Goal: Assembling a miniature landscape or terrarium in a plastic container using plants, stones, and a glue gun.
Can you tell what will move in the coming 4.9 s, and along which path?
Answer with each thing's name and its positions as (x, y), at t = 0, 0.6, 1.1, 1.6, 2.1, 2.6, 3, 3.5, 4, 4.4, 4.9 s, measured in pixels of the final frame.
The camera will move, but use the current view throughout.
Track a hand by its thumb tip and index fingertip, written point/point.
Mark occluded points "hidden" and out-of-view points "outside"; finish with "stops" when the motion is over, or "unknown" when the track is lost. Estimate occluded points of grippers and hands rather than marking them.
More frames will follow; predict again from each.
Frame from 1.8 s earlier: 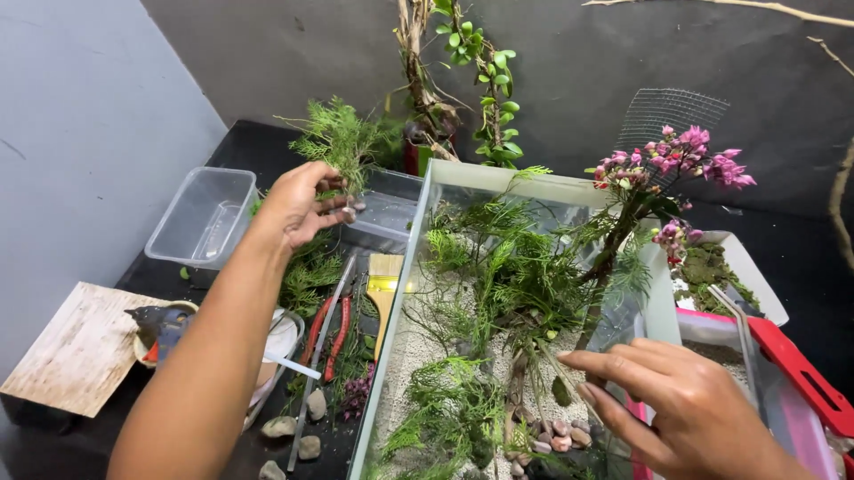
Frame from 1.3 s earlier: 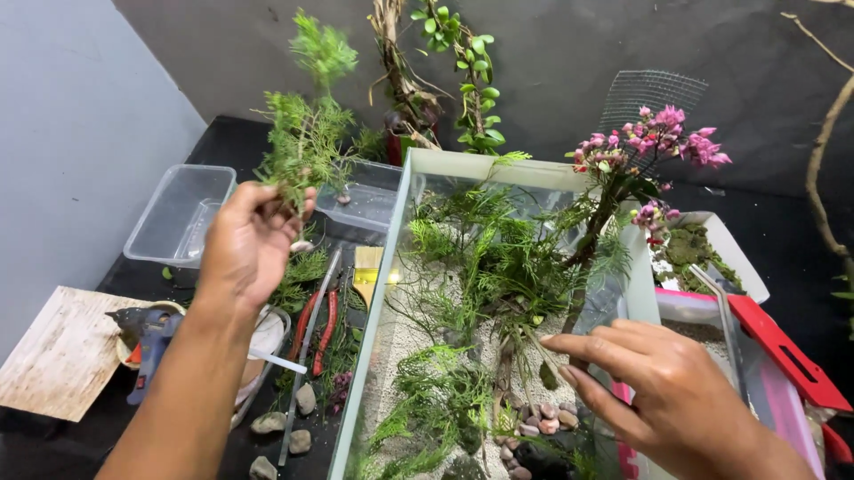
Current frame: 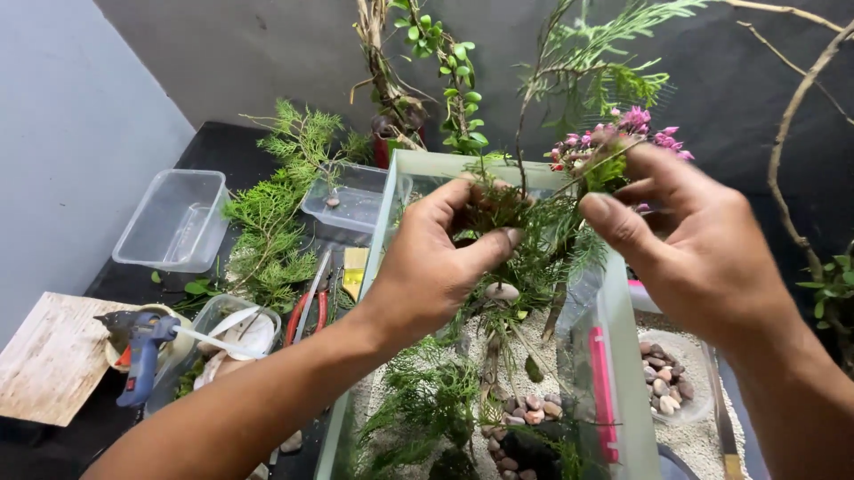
green conifer sprig with pebble base: (567, 127) (599, 101) (573, 141) (552, 225) (551, 250) (544, 275) (546, 288) (532, 293) (541, 304) (533, 305) (540, 296)
left hand: (520, 237)/(522, 216) (526, 217)/(526, 189) (465, 215)/(444, 180) (520, 261)/(489, 204) (511, 273)/(501, 239) (502, 295)/(485, 291) (495, 308)/(476, 308) (480, 318)/(461, 326) (481, 302)/(478, 322) (479, 297)/(472, 322) (509, 324)/(493, 280)
right hand: (590, 209)/(597, 136) (535, 180)/(557, 183) (631, 222)/(610, 210) (606, 270)/(585, 285) (598, 290)/(594, 286) (592, 297)/(624, 292) (595, 291)/(604, 292) (596, 284)/(591, 297) (589, 295)/(593, 301) (581, 304)/(582, 316) (590, 319)/(593, 315)

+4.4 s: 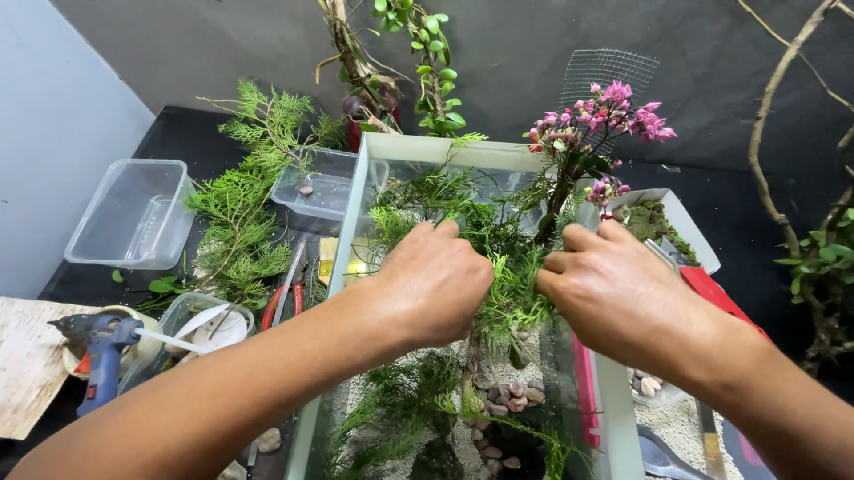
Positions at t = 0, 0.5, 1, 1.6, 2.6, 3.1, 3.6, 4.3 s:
green conifer sprig with pebble base: (514, 293) (521, 285) (524, 290) (541, 296) stops
long metal tweezers: (706, 420) (706, 420) (706, 420) (706, 420) (701, 345) (773, 253) (680, 370) (654, 299)
left hand: (458, 288)/(450, 314) (488, 316)/(472, 270) (513, 331)/(521, 247) (532, 307)/(516, 271) (523, 316)/(515, 289) (520, 303)/(507, 291) (521, 296)/(504, 291) (525, 299)/(502, 297)
right hand: (563, 291)/(565, 302) (572, 306)/(575, 302) (622, 330)/(608, 253) (738, 318)/(740, 319) (710, 379)/(723, 386) (831, 344)/(822, 346) (784, 402)/(776, 364) (600, 365)/(626, 379)

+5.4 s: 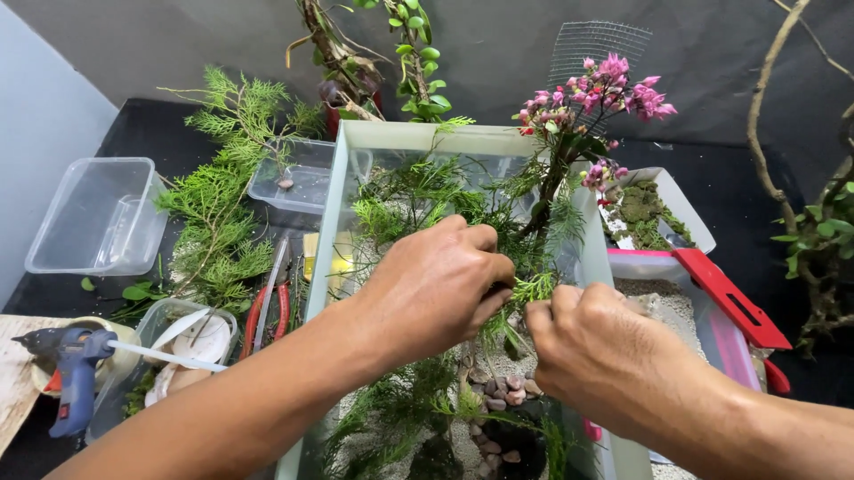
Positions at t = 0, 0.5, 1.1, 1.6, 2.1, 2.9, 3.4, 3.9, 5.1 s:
green conifer sprig with pebble base: (528, 291) (528, 290) (529, 288) (530, 289) (530, 290) (532, 288) (533, 294) (505, 299) (505, 299)
long metal tweezers: (635, 307) (631, 310) hidden hidden hidden (682, 301) (659, 356) (762, 251) (675, 292)
left hand: (513, 293)/(490, 292) (513, 292)/(487, 295) (512, 295)/(487, 297) (511, 292)/(486, 298) (511, 292)/(487, 298) (516, 294)/(502, 273) (520, 275)/(510, 258) (490, 237)/(504, 209) (488, 214)/(488, 203)
right hand: (572, 358)/(589, 382) (571, 346)/(590, 376) (575, 347)/(591, 380) (577, 355)/(588, 372) (573, 350)/(588, 372) (580, 351)/(609, 363) (780, 362)/(712, 328) (823, 310)/(824, 290) (703, 271)/(717, 241)

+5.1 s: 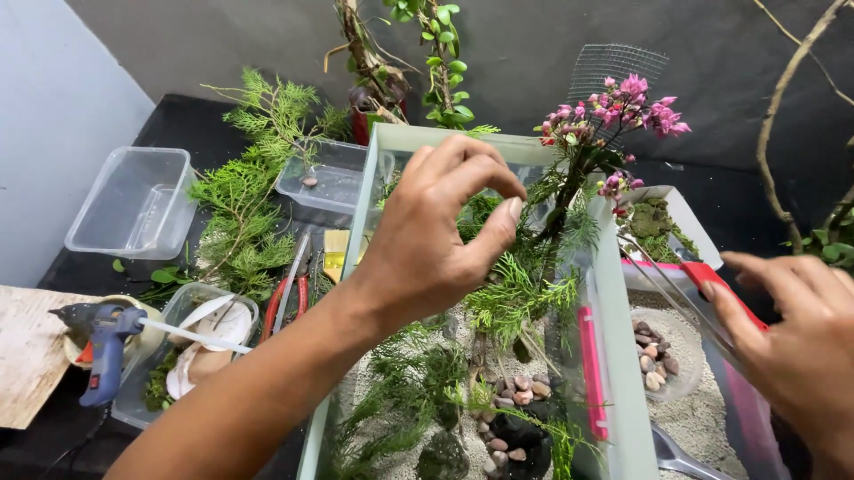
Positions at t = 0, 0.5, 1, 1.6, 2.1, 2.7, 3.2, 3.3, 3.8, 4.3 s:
long metal tweezers: (683, 301) (662, 281) stops
broad bright green conifer branch: (237, 195) (237, 195) (237, 195) (237, 195) (231, 199) (224, 176) (227, 181) stops
green conifer branch with woody stem: (274, 109) (274, 109) (274, 109) (274, 109) (274, 109) (274, 109) (274, 109) (274, 109) (293, 103) (284, 99)
left hand: (516, 211)/(515, 202) (318, 131)/(323, 136) (275, 226)/(235, 208) (221, 189)/(200, 159) (258, 284)/(219, 291) (154, 160)/(130, 196) (282, 171)/(258, 184) (293, 154)/(280, 154) (299, 135)/(276, 119) (284, 133)/(278, 117)
right hand: (711, 282)/(725, 255) (694, 263)/(700, 247) (688, 270)/(696, 251) (690, 271)/(694, 255) (676, 275)/(682, 259) (691, 269)/(693, 258) (685, 274)/(690, 259) stops

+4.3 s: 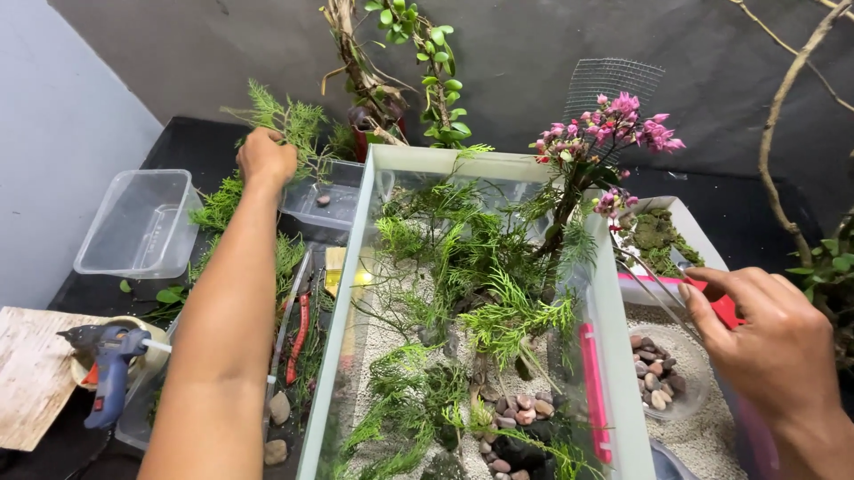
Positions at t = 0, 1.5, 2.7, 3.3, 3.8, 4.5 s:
long metal tweezers: (659, 291) (656, 289) (674, 301) (667, 297) (721, 287) (717, 260)
green conifer branch with woody stem: (284, 120) (283, 124) (266, 147) stops
left hand: (285, 152)/(280, 137) (290, 148)/(280, 143) (453, 345)/(456, 290) (421, 336)/(428, 297) (421, 332)/(425, 267) (271, 205)/(267, 200)
right hand: (687, 290)/(689, 275) (687, 294)/(687, 273) (712, 320)/(728, 319) (703, 350)/(721, 346) (745, 338)/(754, 333) (745, 319)/(753, 313)

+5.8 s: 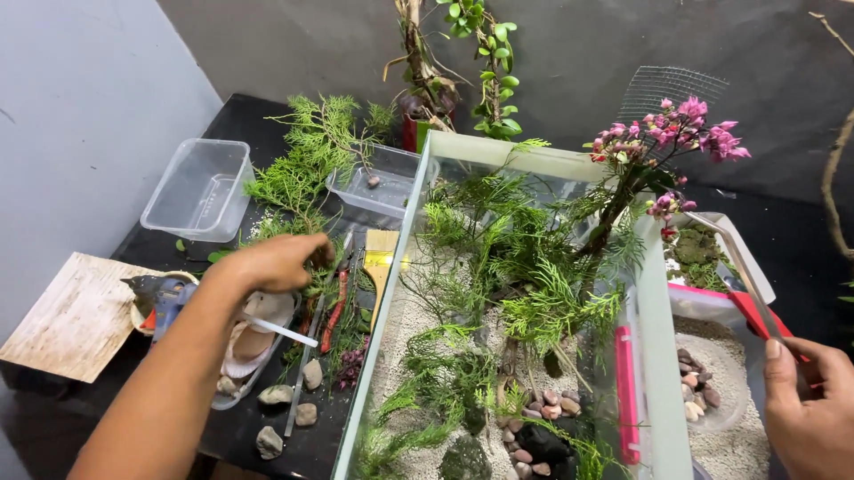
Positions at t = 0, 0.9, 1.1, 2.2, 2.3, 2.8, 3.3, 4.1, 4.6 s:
long metal tweezers: (747, 283) (755, 285) (755, 286) (787, 298) (783, 299) (751, 328) (772, 319) (735, 290) (735, 290)
dark green feathery sprig: (304, 243) (305, 200) (304, 185) (338, 229) (339, 230) (343, 236) (349, 246) stops
small pale pebble: hidden hidden hidden hidden hidden hidden hidden (710, 368) (660, 337)
left hand: (295, 279)/(330, 267) (315, 160)/(305, 155) (309, 139)/(301, 129) (342, 246)/(331, 222) (352, 258)/(345, 228) (453, 280)/(455, 264) (531, 292)/(525, 285) (496, 238)/(490, 246) (644, 342)/(658, 329)
right hand: (774, 346)/(782, 343) (773, 345)/(783, 341) (774, 345)/(782, 342) (792, 353)/(804, 344) (791, 358)/(803, 350) (758, 381)/(768, 365) (765, 377)/(782, 352) (705, 386)/(722, 374) (658, 350)/(662, 335)

